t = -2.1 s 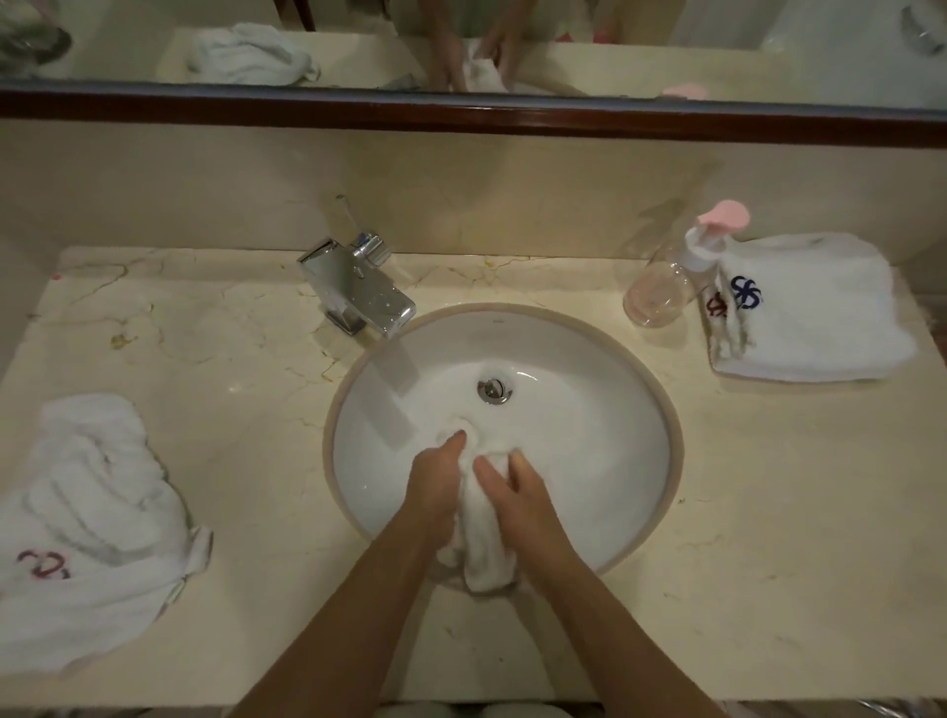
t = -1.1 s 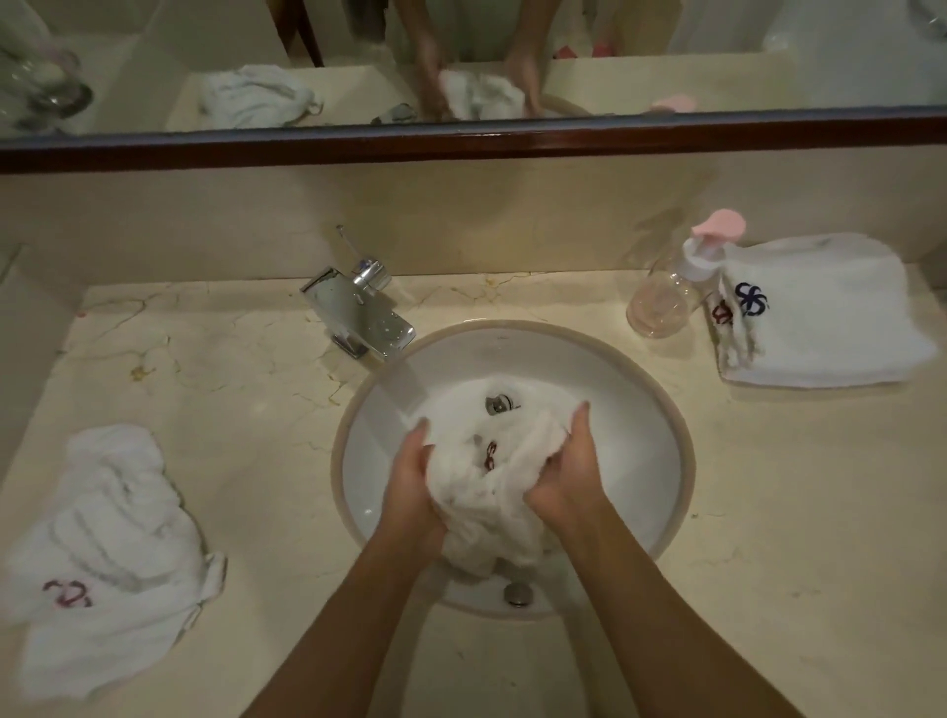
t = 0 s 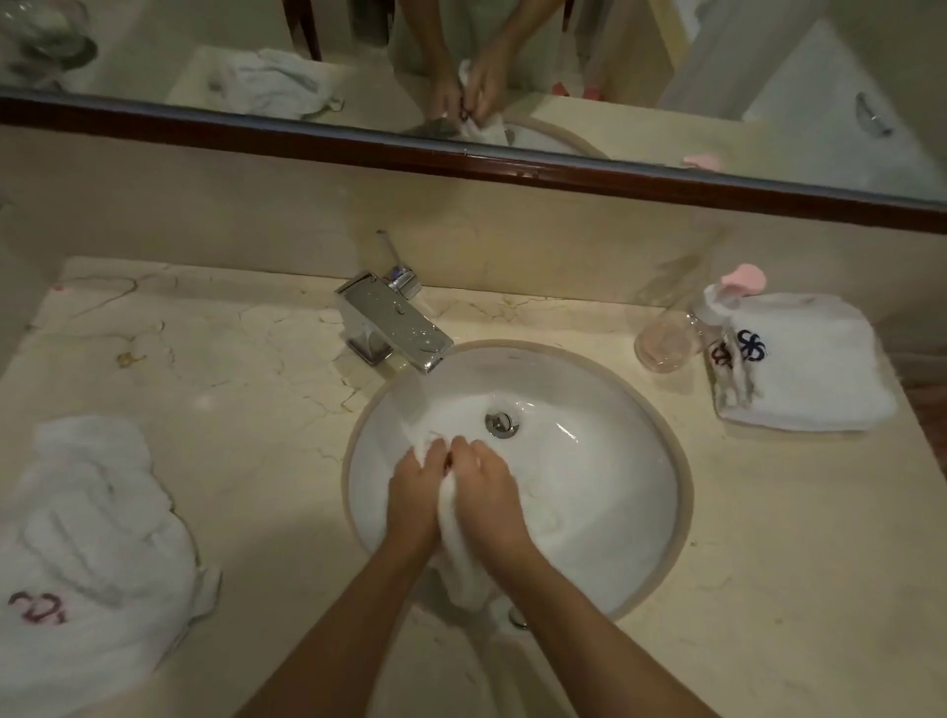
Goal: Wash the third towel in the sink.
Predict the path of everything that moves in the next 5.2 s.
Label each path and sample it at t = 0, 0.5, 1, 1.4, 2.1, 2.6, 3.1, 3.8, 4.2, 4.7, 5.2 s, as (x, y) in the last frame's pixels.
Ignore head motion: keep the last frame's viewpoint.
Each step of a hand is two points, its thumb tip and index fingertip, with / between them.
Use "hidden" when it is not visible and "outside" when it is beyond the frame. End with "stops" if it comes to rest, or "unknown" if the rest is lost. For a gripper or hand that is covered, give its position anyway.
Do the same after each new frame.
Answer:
white towel with dark red flower emblem: (453, 526) (490, 499) (482, 510) (471, 504) (502, 458) (487, 510) (470, 527) (495, 506) (472, 495) hidden hidden
left hand: (436, 430)/(449, 453) (458, 460)/(479, 482) (467, 438)/(488, 457) (444, 422)/(468, 432) (437, 448)/(441, 387) (397, 416)/(421, 450) (429, 511)/(402, 489) (465, 447)/(483, 462) (455, 412)/(451, 438) unknown
right hand: (461, 439)/(447, 467) (465, 447)/(461, 449) (489, 448)/(486, 437) (477, 430)/(475, 458) (562, 389)/(555, 407) (567, 477)/(553, 491) (504, 538)/(520, 524) (531, 478)/(514, 487) (487, 450)/(483, 470) unknown

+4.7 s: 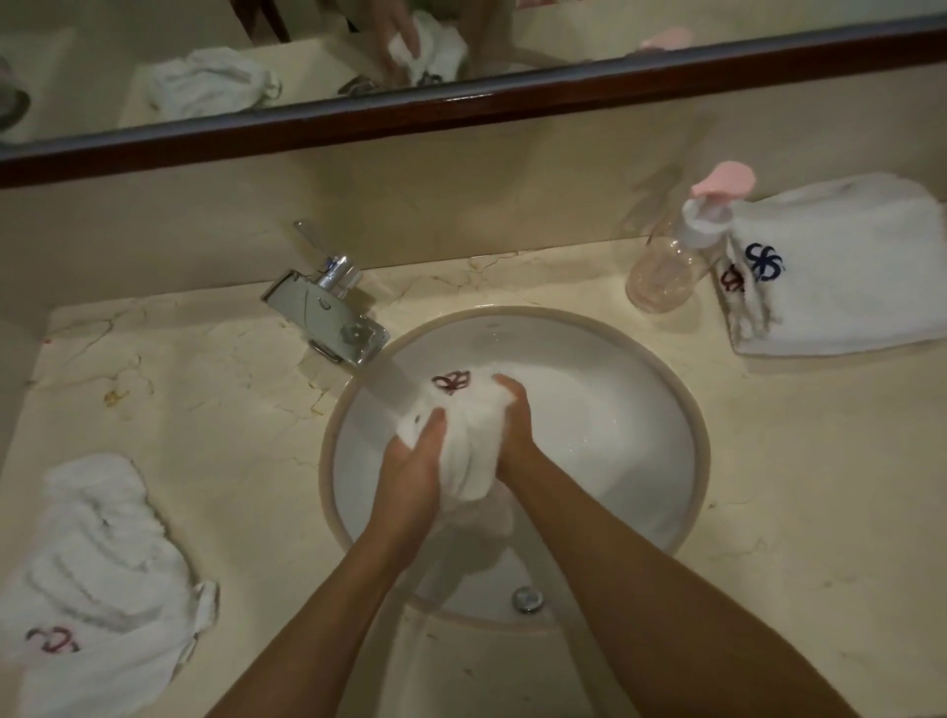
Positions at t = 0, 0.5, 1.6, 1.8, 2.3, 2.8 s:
white towel with dark red flower emblem: hidden hidden (423, 472) (451, 473) (430, 448) (423, 394)

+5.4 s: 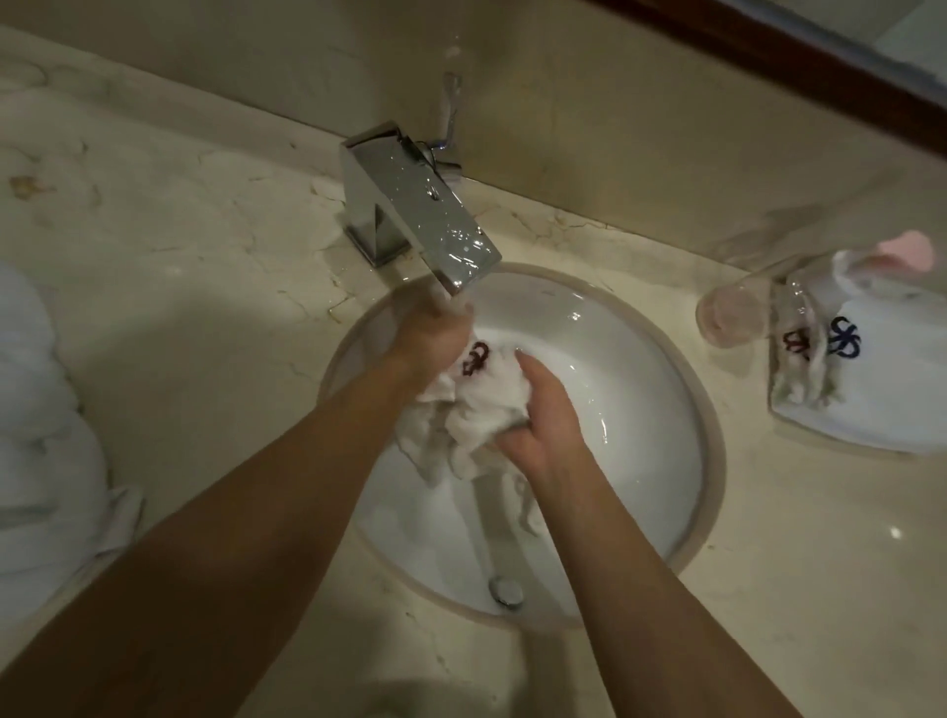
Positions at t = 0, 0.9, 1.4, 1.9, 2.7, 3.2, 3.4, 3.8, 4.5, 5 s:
white towel with dark red flower emblem: (476, 407) (456, 398) (461, 420) (458, 417) (453, 403) (467, 386) (479, 363) (454, 401) (468, 398) (456, 402)
left hand: (465, 301)/(460, 312) (435, 350)/(441, 357) (426, 315)/(437, 346) (438, 309)/(452, 340) (413, 361)/(434, 397) (459, 319)/(457, 331) (449, 320)/(455, 325) (442, 320)/(461, 341) (457, 324)/(473, 352) (461, 338)/(480, 351)
right hand: (505, 358)/(480, 361) (465, 333)/(431, 357) (465, 334)/(456, 358) (467, 290)/(456, 327) (494, 371)/(479, 375) (499, 352)/(474, 343) (502, 308)/(462, 320) (463, 290)/(454, 333) (476, 278)/(467, 303) (469, 327)/(459, 351)

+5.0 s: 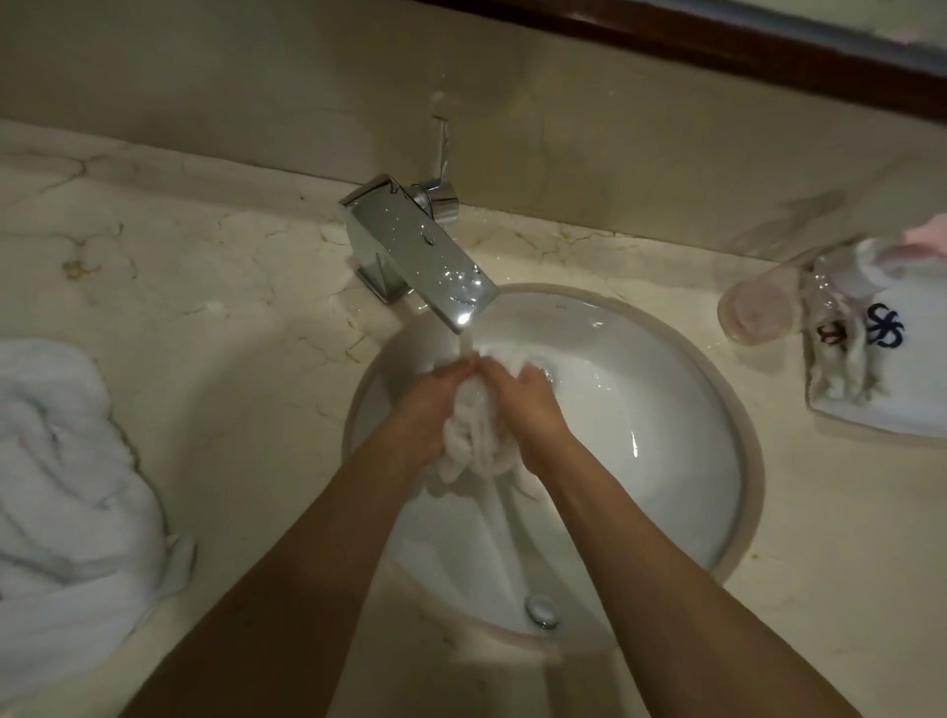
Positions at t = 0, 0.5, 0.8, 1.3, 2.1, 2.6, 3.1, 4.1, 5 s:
white towel with dark red flower emblem: (476, 426) (461, 427) (479, 391) (485, 407) (495, 384) (470, 412) (475, 436) (484, 406) (450, 442)
left hand: (475, 363)/(496, 373) (444, 360)/(452, 370) (452, 397)/(457, 373) (471, 357)/(476, 349) (475, 347)/(484, 343) (442, 385)/(449, 397) (494, 377)/(493, 396) (481, 355)/(492, 383) (433, 343)/(449, 348)
right hand: (482, 353)/(475, 375) (455, 347)/(448, 378) (515, 380)/(493, 358) (484, 346)/(463, 367) (490, 327)/(481, 350) (487, 351)/(478, 337) (487, 380)/(475, 390) (502, 332)/(480, 355) (424, 335)/(439, 371)

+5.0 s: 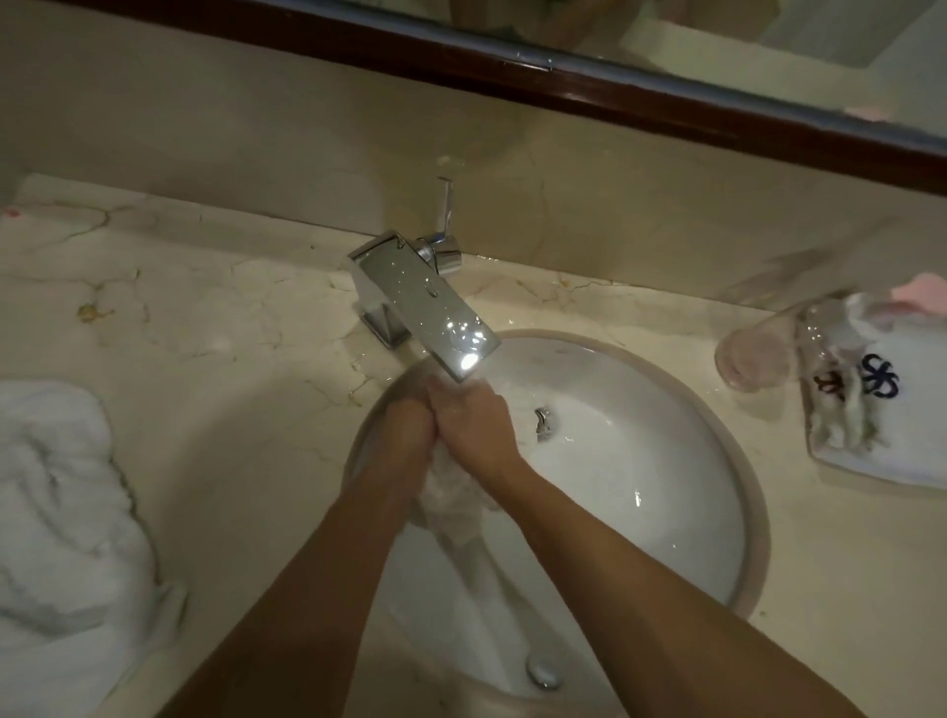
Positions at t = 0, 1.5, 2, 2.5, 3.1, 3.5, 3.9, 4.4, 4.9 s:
white towel with dark red flower emblem: (450, 489) (476, 490) (469, 491) (467, 449) (463, 410) (490, 466) (493, 500) (500, 501) (514, 504)
left hand: (435, 388)/(450, 392) (453, 422)/(460, 438) (453, 474)/(442, 451) (440, 415)/(432, 421) (454, 393)/(441, 410) (435, 448)/(445, 447) (425, 467)/(431, 468) (424, 500)/(421, 462) (430, 507)/(418, 490)
right hand: (427, 381)/(440, 417) (488, 430)/(473, 465) (468, 441)/(482, 445) (488, 411)/(486, 415) (464, 392)/(472, 399) (553, 449)/(544, 453) (604, 492)/(593, 490) (609, 491)/(607, 493) (615, 515)/(622, 502)

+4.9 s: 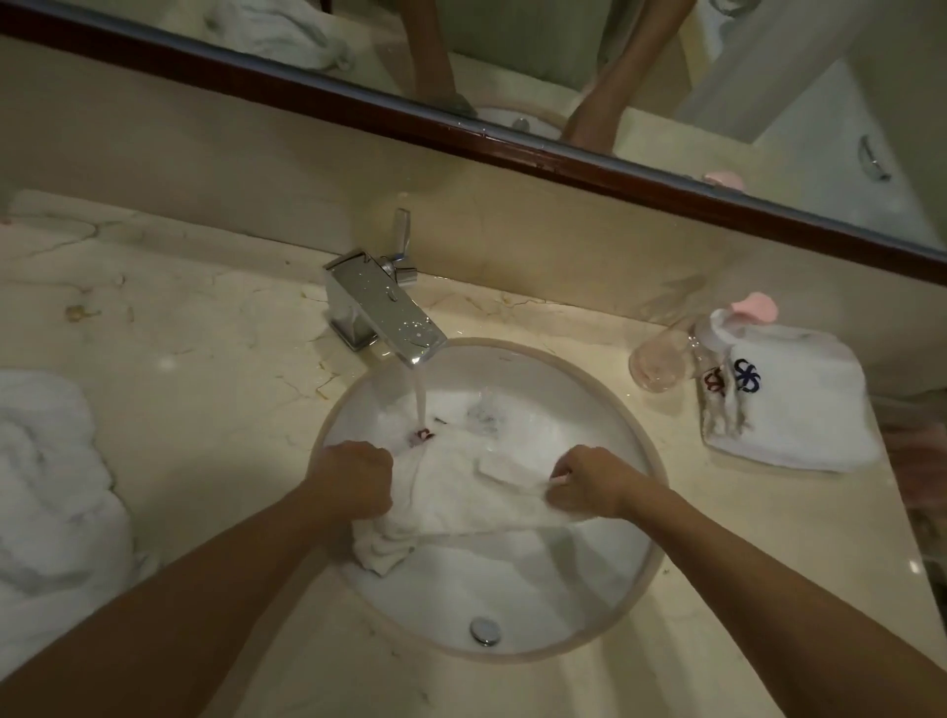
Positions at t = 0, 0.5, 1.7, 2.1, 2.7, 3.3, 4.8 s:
white towel with dark red flower emblem: (462, 486) (453, 499) (437, 482) (417, 458) (421, 431) (434, 455) (409, 468)
left hand: (387, 490)/(376, 477) (414, 475)/(402, 479) (393, 412)/(380, 422) (379, 414)/(382, 395) (394, 392)/(406, 394) (385, 440)/(400, 447) (390, 379)/(408, 402)
right hand: (546, 491)/(553, 482) (525, 481)/(534, 506) (512, 505)/(521, 501) (460, 387)/(452, 374) (445, 360)/(416, 374) (479, 414)/(452, 425) (398, 376)/(401, 391)

